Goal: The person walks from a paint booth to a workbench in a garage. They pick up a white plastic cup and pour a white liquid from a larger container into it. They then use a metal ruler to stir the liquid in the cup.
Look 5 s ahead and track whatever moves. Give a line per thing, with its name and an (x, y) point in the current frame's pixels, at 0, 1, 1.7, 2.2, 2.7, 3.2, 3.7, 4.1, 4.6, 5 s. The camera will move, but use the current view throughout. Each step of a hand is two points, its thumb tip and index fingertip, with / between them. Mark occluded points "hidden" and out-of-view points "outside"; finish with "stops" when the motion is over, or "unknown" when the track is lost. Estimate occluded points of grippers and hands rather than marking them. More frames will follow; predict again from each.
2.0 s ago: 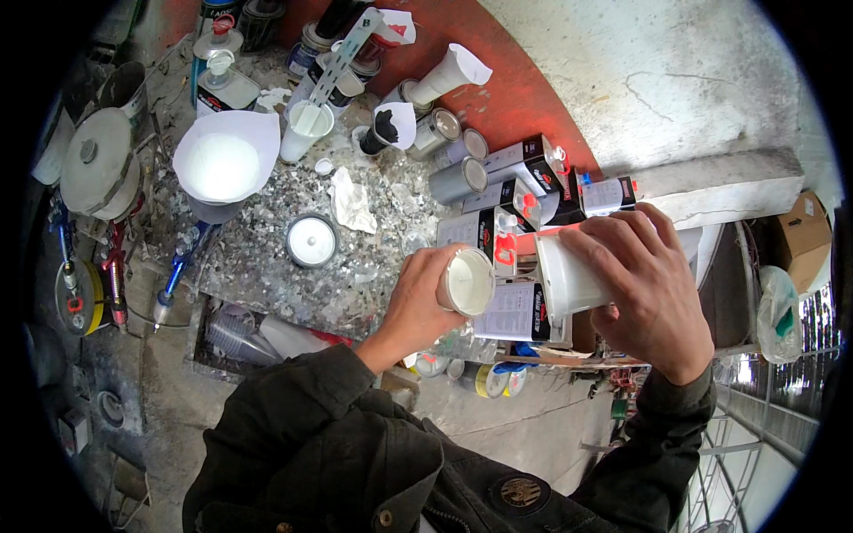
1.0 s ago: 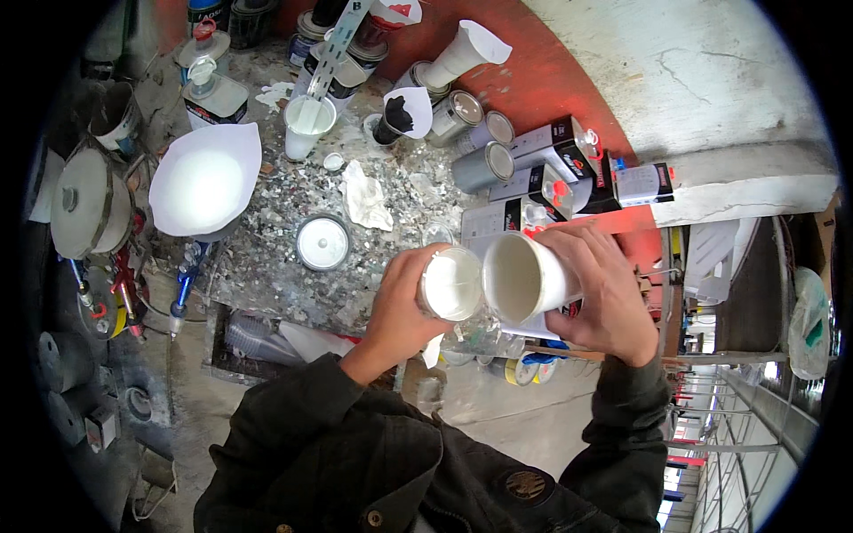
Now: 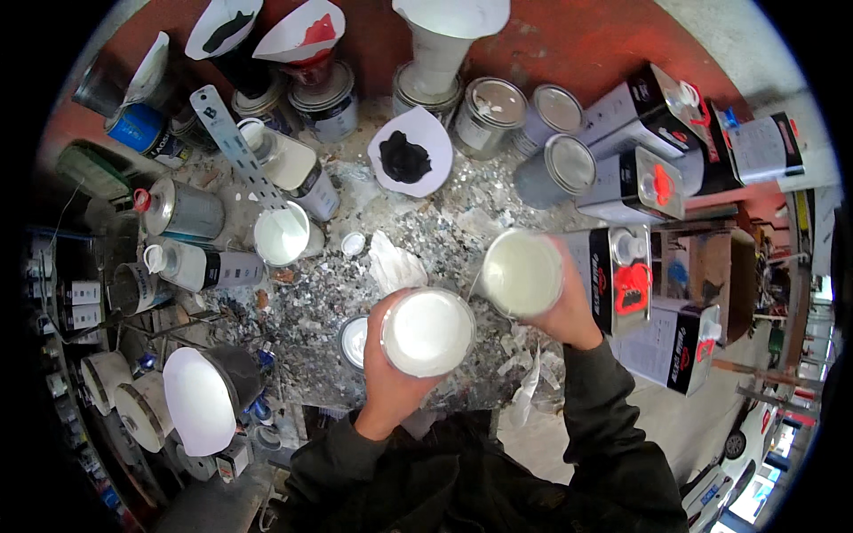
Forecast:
clear plastic cup of white paint: (426, 333) (368, 394) (330, 374) (314, 304) (310, 290) (427, 336) (487, 349) (479, 327) (475, 324) (392, 371)
white cup: (522, 273) (497, 180) (497, 180) (497, 180) (497, 180) (497, 180) (497, 180) (497, 180) (497, 180) (493, 166)
metal ruler: (243, 155) (243, 155) (253, 159) (344, 144) (436, 204) (511, 375) (572, 405) (625, 327) (538, 262) (346, 273)
left hand: (458, 364)/(407, 294) (406, 417)/(344, 359) (366, 396)/(305, 349) (346, 317)/(288, 289) (346, 302)/(288, 272) (452, 361)/(411, 304) (496, 373)/(477, 321) (496, 352)/(475, 296) (492, 351)/(472, 288) (424, 394)/(370, 334)
right hand: (508, 307)/(530, 238) (443, 198)/(447, 176) (244, 152)/(266, 127) (338, 135)/(357, 128) (525, 163)/(529, 147) (486, 393)/(491, 379) (562, 398)/(566, 388) (580, 350)/(587, 341) (544, 298)/(556, 254) (468, 190)/(511, 171)

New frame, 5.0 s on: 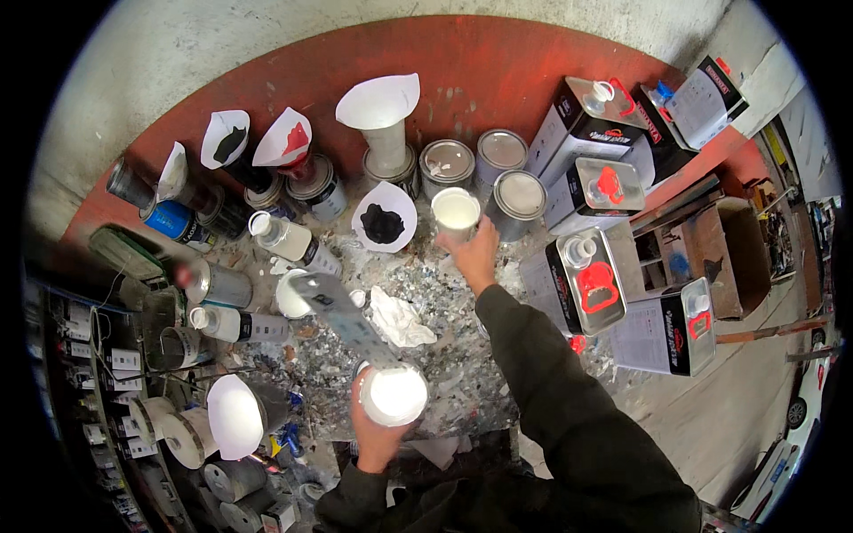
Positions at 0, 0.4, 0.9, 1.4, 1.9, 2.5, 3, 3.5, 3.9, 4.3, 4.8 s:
clear plastic cup of white paint: (393, 394) (376, 424) (375, 444) (419, 413) (427, 380) (434, 376) (445, 379) (452, 381) (445, 378) (446, 371) (448, 338)
white cup: (456, 215) (465, 335) (469, 373) stops
metal ruler: (346, 320) (297, 345) (330, 351) (436, 331) (645, 363) (597, 343) (570, 333) (569, 331) (571, 330) (574, 334) (582, 366)
left hand: (423, 412)/(372, 366) (408, 439)/(352, 391) (408, 457)/(354, 408) (437, 436)/(409, 370) (443, 405)/(421, 342) (440, 395)/(426, 342) (430, 396)/(435, 345) (431, 391)/(447, 346) (427, 396)/(445, 342) (427, 387)/(451, 334) (442, 359)/(439, 301)
right hand: (442, 239)/(476, 215) (462, 360)/(478, 311) (485, 380)/(501, 337) (434, 392)/(454, 369) (591, 410)/(600, 400) (567, 369)/(579, 375) (545, 361)/(560, 366) (543, 359)/(558, 365) (544, 361)/(558, 366) (547, 363)/(559, 367) (553, 384)/(558, 378)

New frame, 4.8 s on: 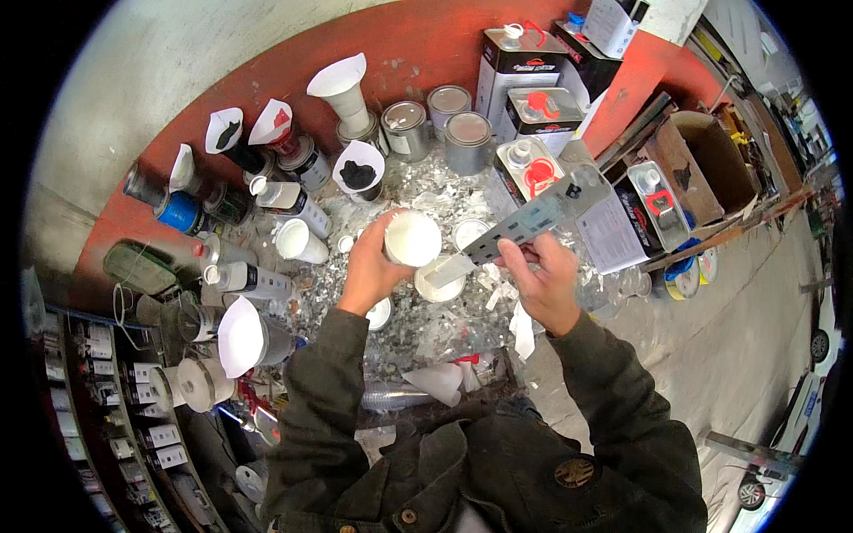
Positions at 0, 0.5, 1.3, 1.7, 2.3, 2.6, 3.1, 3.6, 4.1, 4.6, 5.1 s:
clear plastic cup of white paint: (412, 239) (400, 201) (410, 204) stops
white cup: (440, 280) (440, 280) (440, 280) (454, 280) (454, 285) (457, 285) (461, 289) stops
metal ruler: (522, 227) (481, 255) (475, 254) (474, 260) (494, 264) (486, 273) (501, 270) (500, 296) (512, 280) (507, 302) (502, 294)
left hand: (414, 266)/(401, 213) (422, 221)/(395, 189) (418, 302)/(398, 263) (464, 301)/(443, 270) (460, 298)/(444, 272) (464, 300)/(449, 271) stops
right hand: (500, 246)/(505, 244) (466, 272)/(468, 264) (465, 273)/(446, 256) (470, 275)/(443, 266) (483, 274)/(471, 263) (480, 284)/(462, 276) (491, 287)/(476, 277) (501, 301)/(479, 296) (497, 290)/(486, 279) (498, 305)/(475, 294) (499, 299)/(483, 293)

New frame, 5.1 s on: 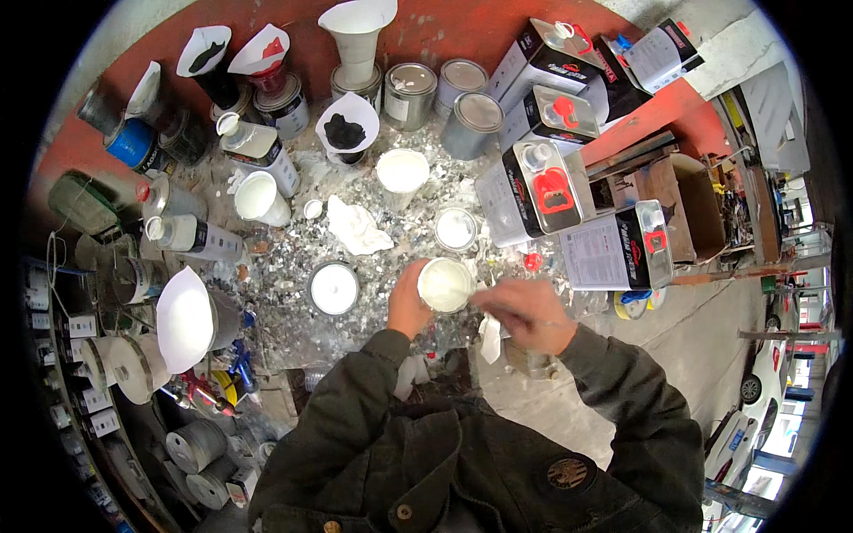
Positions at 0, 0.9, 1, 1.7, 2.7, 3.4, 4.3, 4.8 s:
white cup: (445, 285) (369, 169) (368, 167) (398, 148) (424, 135) (392, 142) (387, 142) (369, 164)
metal ruler: (500, 305) (573, 145) (565, 141) (535, 146) (531, 149) (523, 150) stops
left hand: (439, 296)/(431, 264) (346, 209)/(335, 163) (345, 208)/(336, 161) (329, 166)/(356, 128) (351, 137)/(380, 113) (330, 173)/(349, 130) (336, 171)/(348, 129) (377, 216)/(365, 181)
right hand: (494, 309)/(480, 301) (566, 146)/(562, 124) (559, 145)/(556, 125) (514, 149)/(515, 129) (505, 151)/(505, 130) (501, 154)/(500, 136) stops

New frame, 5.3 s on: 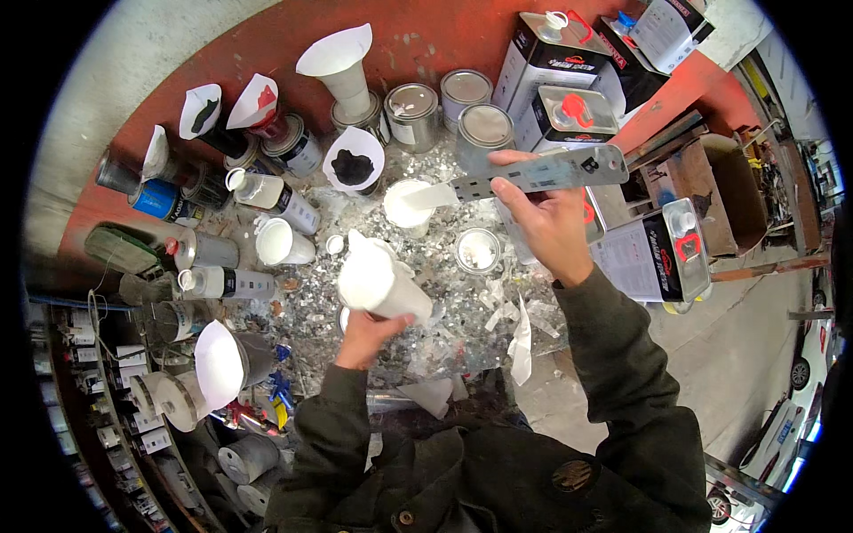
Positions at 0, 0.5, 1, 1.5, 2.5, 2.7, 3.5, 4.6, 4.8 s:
clear plastic cup of white paint: (409, 207) (409, 207) (409, 207) (409, 207) (409, 207) (409, 207) (426, 219) (382, 326) (397, 328)
white cup: (377, 284) (448, 321) stops
metal ruler: (520, 177) (507, 177) (484, 156) (479, 157) (478, 154) (477, 157) (462, 164) (520, 308) (486, 307)
left hand: (412, 317)/(395, 282) (453, 334)/(437, 296) (413, 269)/(386, 239) (427, 237)/(406, 192) (431, 253)/(404, 192) (424, 259)/(393, 199) (438, 247)/(417, 202) (399, 348)/(384, 282) (405, 349)/(392, 282)
right hand: (498, 187)/(494, 169) (489, 187)/(484, 167) (465, 169)/(460, 150) (479, 157)/(474, 138) (469, 163)/(464, 143) (459, 175)/(453, 156) (447, 189)/(442, 168) (464, 345)/(446, 311) (448, 346)/(433, 313)

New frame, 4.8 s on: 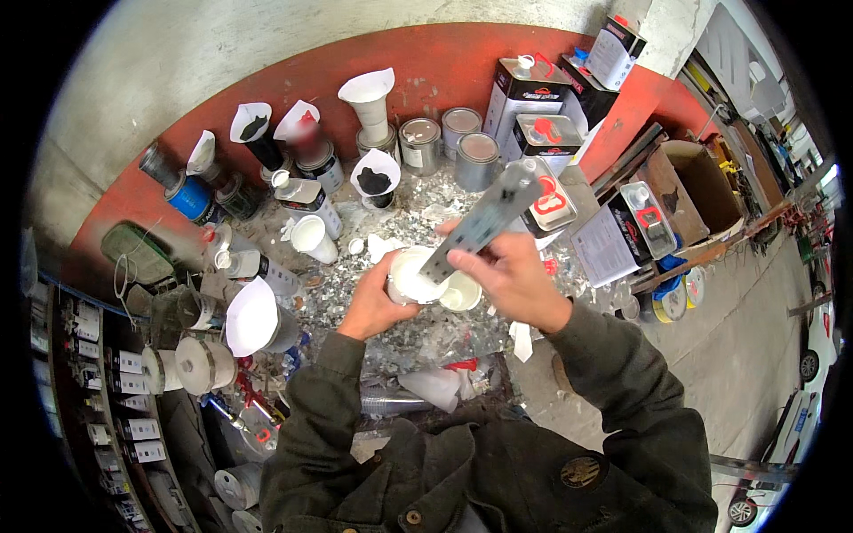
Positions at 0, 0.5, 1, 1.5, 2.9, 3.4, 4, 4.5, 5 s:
clear plastic cup of white paint: (416, 276) (422, 282) (434, 279) (447, 277) (452, 270) (443, 268) (442, 268) (430, 266) (423, 269)
metal ruler: (482, 223) (572, 215) (550, 244) (533, 244) (532, 240) (534, 239) (537, 245) (559, 242) (554, 248)
left hand: (420, 308)/(408, 254) (420, 309)/(412, 263) (417, 308)/(415, 261) (416, 306)/(425, 256) (415, 300)/(430, 247) (411, 298)/(422, 246) (412, 295)/(424, 246) (412, 300)/(408, 244) (420, 306)/(409, 248)
right hand: (459, 254)/(447, 232) (559, 226)/(554, 200) (534, 256)/(531, 229) (521, 257)/(515, 232) (520, 258)/(516, 232) (519, 257)/(516, 232) (523, 259)/(517, 236) (539, 255)/(534, 231) (538, 260)/(535, 237)

